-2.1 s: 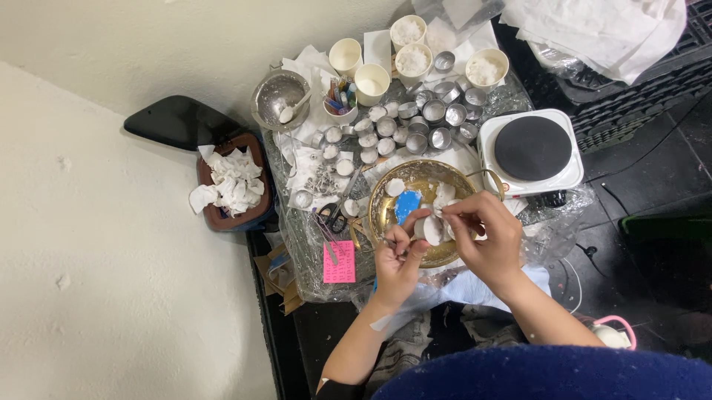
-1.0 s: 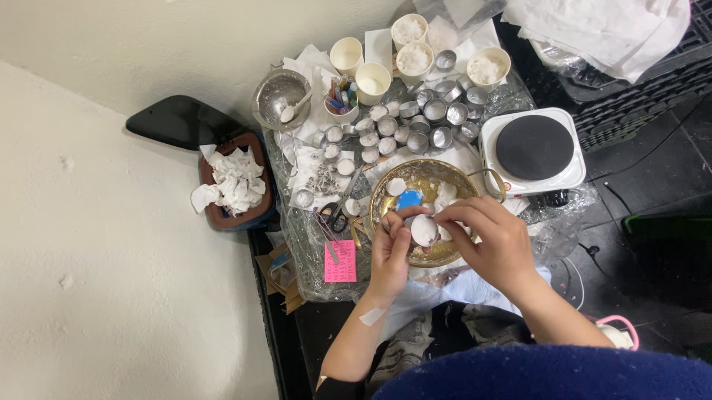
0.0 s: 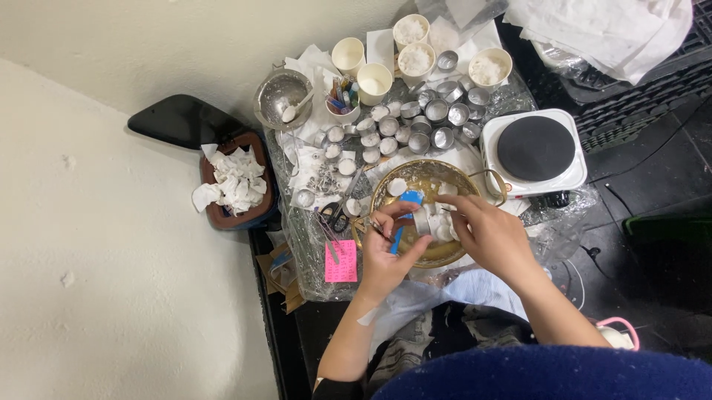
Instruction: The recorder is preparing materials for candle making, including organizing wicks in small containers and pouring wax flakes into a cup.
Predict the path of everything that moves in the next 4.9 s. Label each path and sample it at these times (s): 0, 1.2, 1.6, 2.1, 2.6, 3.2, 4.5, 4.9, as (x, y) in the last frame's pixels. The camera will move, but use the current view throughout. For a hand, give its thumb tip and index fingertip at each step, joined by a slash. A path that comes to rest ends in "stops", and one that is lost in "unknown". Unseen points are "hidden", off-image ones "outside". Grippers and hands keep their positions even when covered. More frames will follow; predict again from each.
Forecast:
aluminium tealight cup with white wax: (423, 221) (430, 234) (469, 205) (530, 143) stops
aluminium tealight cup with white wax: hidden hidden hidden hidden (446, 232) (433, 230) (398, 221) (413, 224)
metal tweezers: (375, 228) (383, 229) (373, 228) (379, 226) (381, 227) (429, 228) (458, 204) (454, 213)
left hand: (430, 238)/(396, 229) (424, 239)/(396, 232) (397, 227)/(385, 237) (393, 229)/(394, 230) (389, 231)/(396, 221) (435, 234)/(430, 213) (406, 238)/(378, 207) (418, 243)/(402, 215)
right hand: (454, 218)/(442, 200) (440, 250)/(430, 221) (471, 221)/(469, 195) (520, 189)/(516, 174) (447, 225)/(436, 207) (440, 244)/(434, 233) (458, 217)/(453, 213) (454, 220)/(432, 215)

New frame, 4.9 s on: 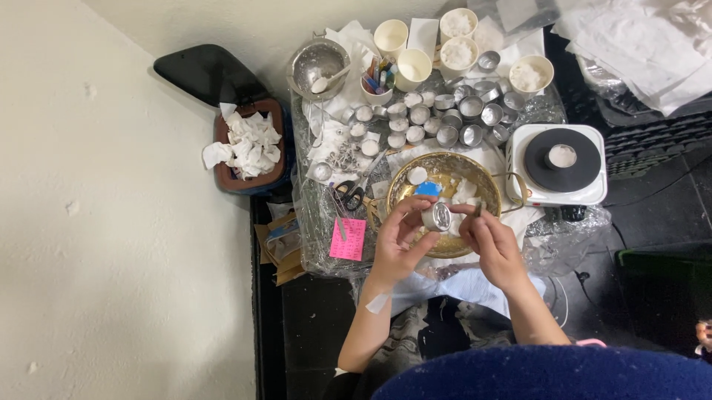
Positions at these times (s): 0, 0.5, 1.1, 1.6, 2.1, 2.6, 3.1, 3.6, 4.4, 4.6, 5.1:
aluminium tealight cup with white wax: (437, 217) (435, 214) (426, 213) (384, 199) (422, 211) (432, 219) (436, 220) (434, 221) (428, 215) (426, 215) (432, 220)
metal tweezers: (477, 213) hidden hidden (470, 193) (462, 192) stops
left hand: (438, 236)/(427, 205) (415, 217)/(435, 193) (409, 216)/(431, 198) (379, 207)/(378, 188) (408, 218)/(416, 192) (431, 233)/(428, 204) (441, 237)/(434, 206) (443, 238)/(435, 206) (429, 233)/(423, 202) (428, 231)/(422, 198) (435, 238)/(430, 206)
right hand: (475, 220)/(454, 212) (451, 222)/(441, 215) (443, 225)/(437, 219) (470, 198)/(476, 187) (458, 226)/(452, 204) (455, 237)/(453, 230) (457, 237)/(454, 232) (453, 233)/(451, 228) (473, 236)/(451, 208) (471, 235)/(462, 203) (455, 239)/(445, 229)

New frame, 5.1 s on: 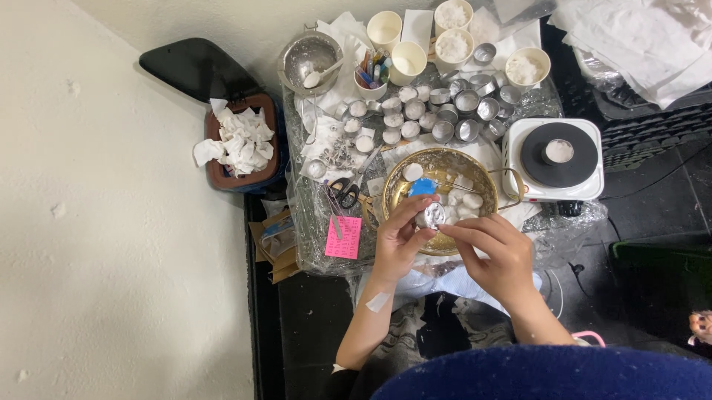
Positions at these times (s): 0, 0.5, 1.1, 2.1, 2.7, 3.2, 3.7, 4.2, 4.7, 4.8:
aluminium tealight cup with white wax: (432, 216) (436, 218) (443, 222) (441, 227) (427, 225) (431, 223) (435, 227) (441, 228) (452, 233) (452, 234)
thin dark stick: hidden hidden hidden hidden (463, 212) (450, 232) hidden hidden hidden hidden
left hand: (435, 234)/(429, 201) (442, 238)/(435, 202) (443, 243)/(440, 206) (443, 248)/(441, 206) (442, 251)/(424, 208) (437, 245)/(430, 207) (442, 250)/(431, 207) (447, 249)/(435, 210) (449, 244)/(444, 227) (451, 243)/(444, 229)
right hand: (455, 234)/(445, 225) (461, 229)/(457, 220) (455, 235)/(448, 227) (457, 239)/(453, 232) (465, 218)/(461, 204) (463, 237)/(461, 227) (477, 222)/(457, 199) (458, 220)/(463, 218) (459, 247)/(455, 215) (460, 249)/(457, 217)

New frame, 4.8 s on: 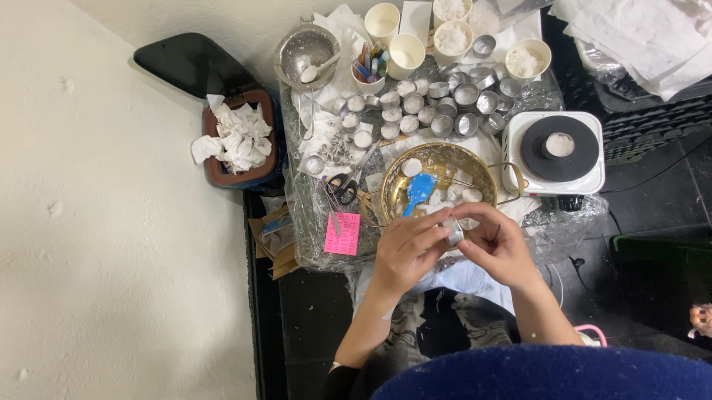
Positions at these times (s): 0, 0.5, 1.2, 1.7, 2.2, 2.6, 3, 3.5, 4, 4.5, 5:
aluminium tealight cup with white wax: (452, 231) (454, 232) (454, 234) (456, 239) (446, 230) (442, 228) (434, 221) (437, 229) (434, 235) (436, 239) (442, 244)
left hand: (451, 240)/(443, 226) (458, 255)/(433, 220) (454, 253)/(421, 212) (453, 258)/(421, 222) (448, 252)/(418, 212) (448, 245)/(422, 223) (440, 238)/(409, 214) (446, 241)/(413, 238) (440, 254)/(397, 221) (441, 256)/(406, 229) (442, 261)/(414, 241)
right hand: (460, 246)/(456, 214) (459, 254)/(463, 222) (458, 247)/(465, 227) (465, 225)/(465, 224) (467, 219)/(465, 212) (456, 243)/(461, 237) (461, 224)/(472, 224) (462, 232)/(459, 226) (471, 229)/(472, 220) (464, 237)/(461, 226) (465, 244)/(463, 233)

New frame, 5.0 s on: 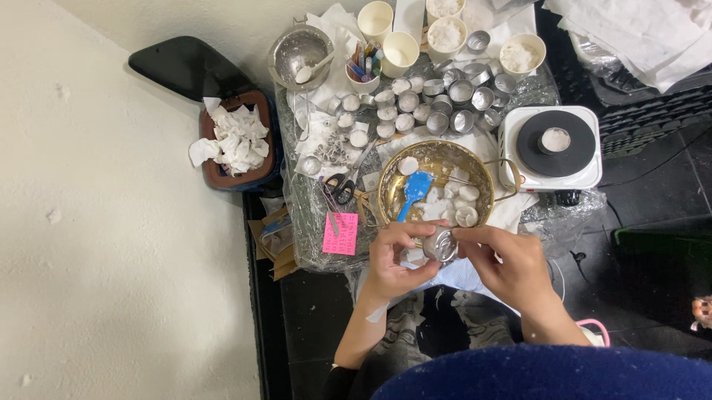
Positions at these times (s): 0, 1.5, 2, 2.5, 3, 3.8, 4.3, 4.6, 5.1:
aluminium tealight cup with white wax: (441, 244) (407, 214) (417, 220) (427, 227) (430, 233) (424, 227) (429, 225) (422, 221) (426, 218)
thin dark stick: hidden (447, 210) (456, 210) (451, 221) (453, 229) (451, 228) (458, 222) (461, 218) (459, 210)
left hand: (441, 262)/(412, 242) (392, 222)/(399, 201) (406, 231)/(409, 202) (424, 247)/(416, 213) (428, 250)/(418, 221) (414, 240)/(416, 214) (422, 242)/(420, 216) (426, 236)/(401, 203) (439, 237)/(389, 204)
right hand: (464, 243)/(462, 233) (448, 214)/(456, 211) (464, 215)/(461, 206) (459, 221)/(455, 214) (461, 228)/(458, 224) (461, 226)/(460, 220) (456, 231)/(455, 225) (469, 223)/(468, 216) (470, 216)/(463, 207)

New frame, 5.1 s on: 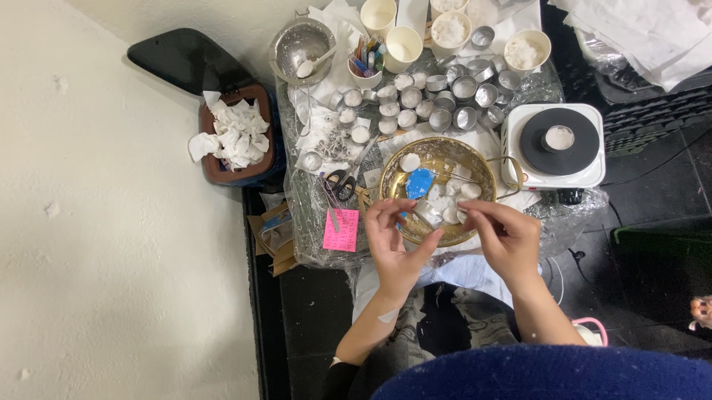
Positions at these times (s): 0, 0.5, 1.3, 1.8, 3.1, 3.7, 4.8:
aluminium tealight cup with white wax: (427, 214) (434, 219) (468, 224) (473, 223) (602, 158) stops
thin dark stick: (461, 207) (465, 203) (497, 225) (493, 234) (642, 187) (593, 162) (631, 167)
blue silicone spatula: (405, 212) (405, 212) (405, 212) (405, 212) (405, 212) (420, 218) (422, 221)
left hand: (440, 234)/(390, 200) (445, 237)/(396, 203) (473, 236)/(474, 195) (472, 239)/(471, 203) (454, 222)/(455, 219) (415, 238)/(408, 225) (420, 243)/(418, 231)
right hand: (471, 213)/(464, 204) (470, 207)/(472, 196) (484, 224)/(489, 216) (466, 240)/(477, 207) (635, 189)/(645, 180) (610, 174)/(602, 167) (651, 175)/(661, 160)

